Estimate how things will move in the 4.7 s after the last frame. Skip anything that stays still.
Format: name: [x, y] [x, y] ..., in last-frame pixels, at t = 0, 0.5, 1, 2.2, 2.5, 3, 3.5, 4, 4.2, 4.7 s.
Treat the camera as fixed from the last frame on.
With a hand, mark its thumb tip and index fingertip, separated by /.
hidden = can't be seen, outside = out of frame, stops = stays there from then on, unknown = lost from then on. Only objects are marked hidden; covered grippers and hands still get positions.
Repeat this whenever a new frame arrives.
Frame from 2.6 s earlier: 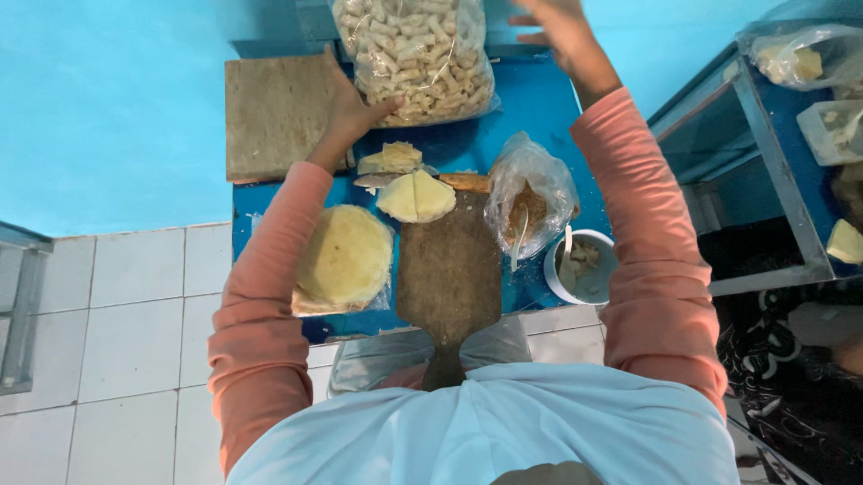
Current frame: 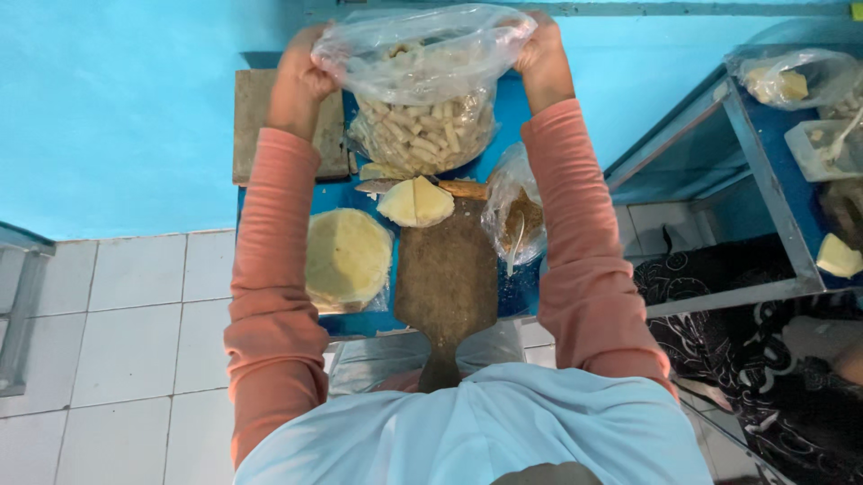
large clear plastic bag of rolled snacks: [422, 92] [423, 92] [427, 90] [421, 121] stops
small stack of wedge-shaped pastry wrappers: [399, 203] [399, 203] [399, 203] [383, 175] [448, 288] [446, 269] [433, 260] [416, 274] [408, 271] [417, 272]
thin wedge-shaped pastry wrapper: hidden hidden hidden hidden hidden hidden hidden [485, 220] [455, 234] [452, 242]
left hand: outside [414, 92]/[407, 48] [429, 138]/[409, 111] [381, 179]/[381, 165] [451, 289]/[447, 231] [426, 266]/[447, 263] [429, 281]/[445, 274] [404, 278]/[422, 266] [397, 274]/[413, 259] [406, 274]/[422, 265]

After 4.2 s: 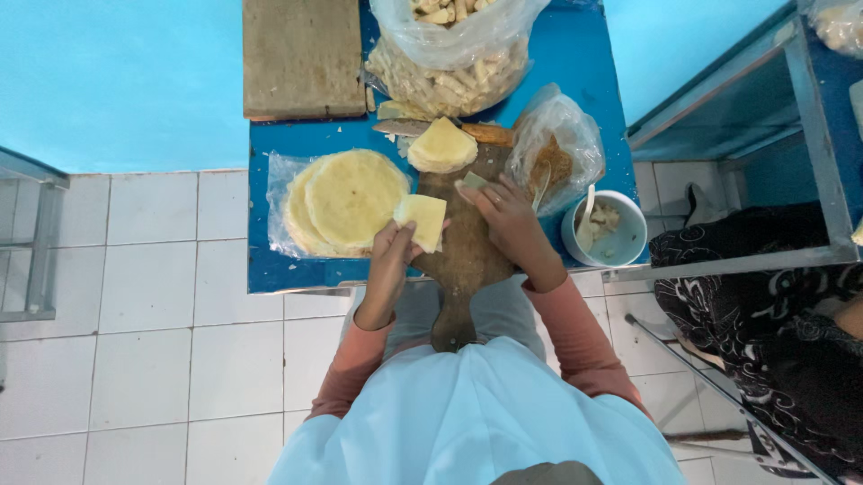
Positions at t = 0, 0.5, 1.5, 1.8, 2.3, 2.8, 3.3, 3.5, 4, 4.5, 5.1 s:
small stack of wedge-shaped pastry wrappers: [422, 220] [431, 222] [446, 217] [463, 225] [438, 227] [424, 224] [441, 226] [448, 225] [449, 236] [420, 229] [449, 235]
thin wedge-shaped pastry wrapper: hidden hidden hidden hidden [489, 223] [466, 203] [477, 202] stops
thin wedge-shaped pastry wrapper: hidden hidden hidden hidden hidden hidden hidden hidden [479, 231] [466, 218] [475, 215]
left hand: [411, 222]/[428, 208] [420, 223]/[437, 214] [445, 234]/[454, 228] [459, 241]/[457, 235] [423, 226]/[422, 227] [408, 224]/[409, 223] [429, 232]/[432, 227] [446, 240]/[447, 231] [434, 238]/[437, 227] [407, 227]/[410, 210] [442, 243]/[445, 236]
right hand: [493, 211]/[469, 185] [483, 206]/[480, 180] [453, 243]/[471, 210] [471, 234]/[494, 205] [516, 220]/[532, 197] [468, 227]/[474, 195] [459, 247]/[482, 218] [457, 246]/[476, 225] [501, 226]/[504, 205] [472, 240]/[473, 224] [455, 262]/[477, 235]

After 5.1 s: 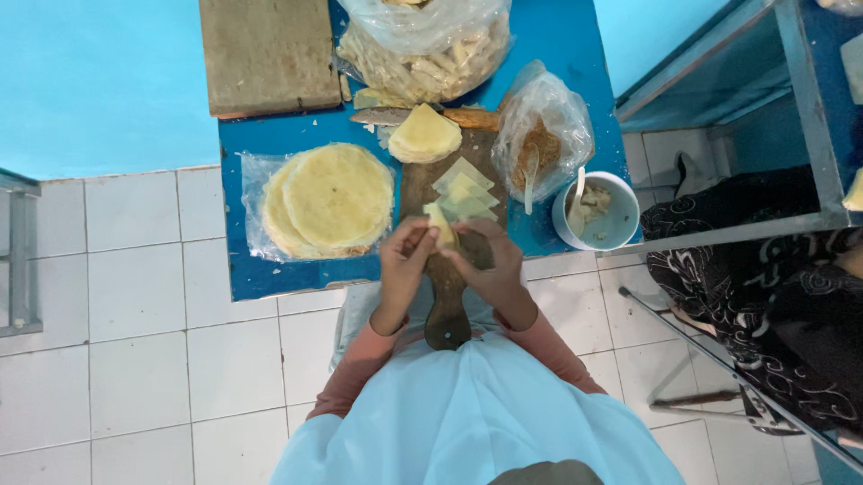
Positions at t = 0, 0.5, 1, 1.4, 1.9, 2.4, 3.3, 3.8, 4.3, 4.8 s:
small stack of wedge-shaped pastry wrappers: [438, 224] [443, 224] [433, 234] [446, 229] [407, 223] [401, 224] [412, 235] stops
thin wedge-shaped pastry wrapper: hidden hidden hidden hidden [508, 211] [450, 234] [461, 233] stops
thin wedge-shaped pastry wrapper: hidden hidden hidden hidden hidden hidden [504, 214] [454, 252] [463, 250] [456, 245]
left hand: [432, 231]/[435, 224] [443, 239]/[441, 234] [422, 226]/[424, 226] [455, 243]/[444, 227] [397, 222]/[395, 220] [391, 223]/[391, 216] [398, 229]/[401, 229] stops
right hand: [447, 251]/[467, 223] [448, 250]/[476, 221] [488, 223]/[491, 197] [462, 240]/[486, 209] [531, 209]/[545, 192] [466, 244]/[462, 224] [508, 229]/[533, 206] [465, 270]/[465, 246] [492, 231]/[507, 198] [452, 264]/[454, 232]

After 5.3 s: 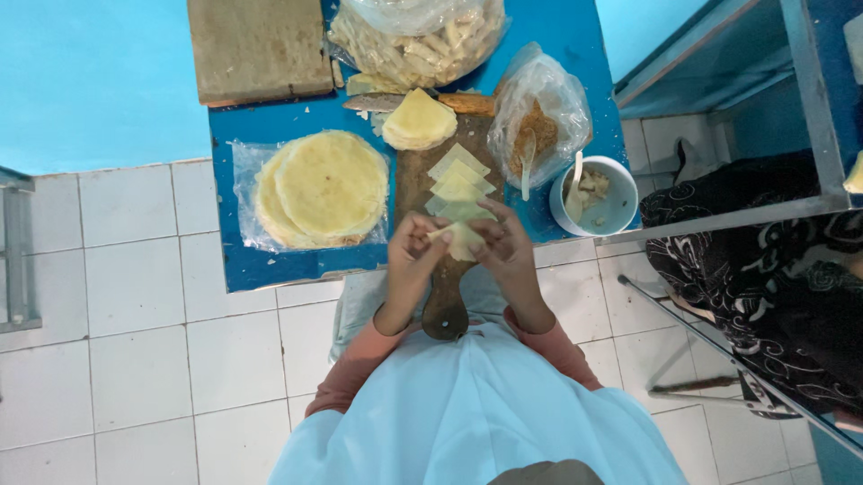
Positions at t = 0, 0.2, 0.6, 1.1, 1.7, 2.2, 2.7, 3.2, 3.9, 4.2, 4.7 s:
light blue bowl of paste: [593, 197] [593, 197] [593, 197] [584, 201] [460, 211] [451, 222] [450, 222] [442, 219] [439, 215] [420, 208] [438, 209]
white plastic paste spoon: [576, 175] [576, 175] [576, 175] [564, 183] [420, 239] [431, 266] [432, 268] [425, 262] [424, 255] [403, 244] [428, 235]
left hand: [445, 235]/[436, 231] [455, 246]/[446, 234] [448, 253]/[445, 243] [468, 254]/[465, 226] [451, 265]/[414, 202] [451, 286]/[395, 215] [452, 287]/[397, 216] [446, 283]/[387, 215] [447, 276]/[387, 212] [434, 267]/[369, 209] [447, 265]/[390, 206]
right hand: [472, 245]/[483, 204] [472, 237]/[490, 200] [462, 240]/[478, 199] [543, 225]/[640, 174] [481, 291]/[497, 233] [462, 290]/[463, 248] [477, 289]/[460, 247] [462, 283]/[474, 237] [489, 279]/[465, 228] [471, 271]/[471, 230] [457, 272]/[456, 246]

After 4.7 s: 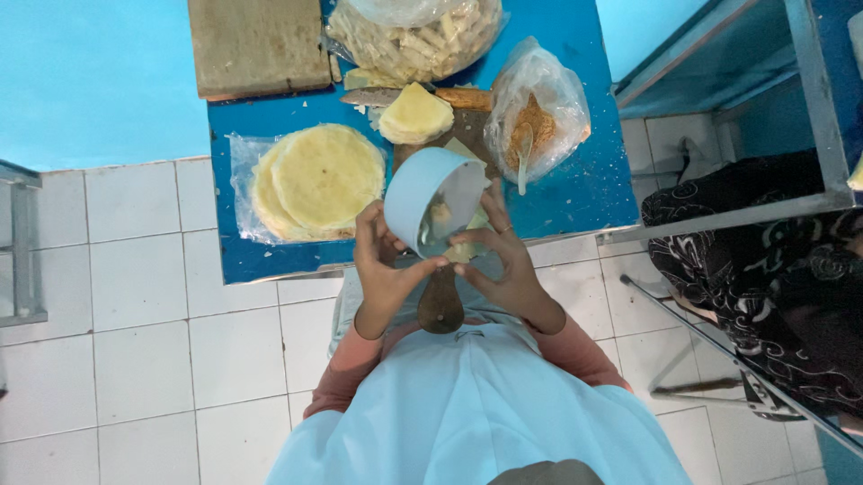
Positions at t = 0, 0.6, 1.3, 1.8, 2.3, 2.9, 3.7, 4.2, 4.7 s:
light blue bowl of paste: [436, 203] [557, 210] [586, 192] stops
white plastic paste spoon: [426, 230] [535, 187] [564, 169] stops
left hand: [445, 261]/[388, 201] [463, 258]/[458, 203] [452, 269]/[452, 249] [454, 270]/[453, 250] [454, 271]/[454, 250] [459, 269]/[455, 246] [456, 240]/[448, 214] stops
right hand: [455, 268]/[454, 242] [523, 246]/[628, 208] [478, 258]/[461, 222] [483, 259]/[462, 232] [486, 236]/[461, 217] [494, 218]/[471, 195] [494, 207]/[480, 195] [495, 207]/[475, 187] [486, 198]/[466, 173]

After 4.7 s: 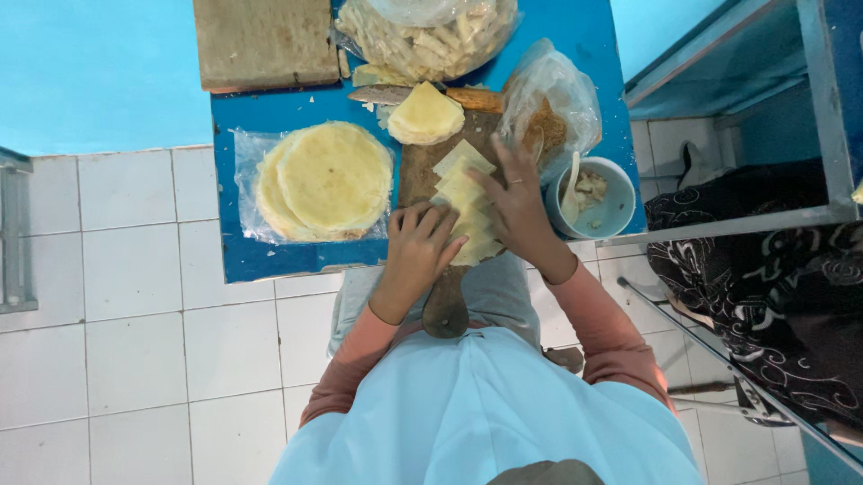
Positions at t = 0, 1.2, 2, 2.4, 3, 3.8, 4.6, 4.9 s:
translucent plastic filling spoon: [535, 159] [535, 159] [535, 159] [535, 159] [535, 159] [535, 159] [552, 144] [552, 153]
left hand: [465, 240]/[457, 212] [464, 241]/[458, 211] [465, 241]/[459, 210] [466, 241]/[460, 211] [464, 242]/[459, 210] [450, 241]/[441, 224] [447, 247]/[442, 237] [446, 246]/[440, 230]
right hand: [491, 199]/[471, 174] [490, 193]/[466, 165] [483, 198]/[467, 180] [489, 179]/[467, 145] [498, 163]/[487, 139] [514, 200]/[546, 169] [558, 158]/[567, 125] [566, 156]/[585, 132]

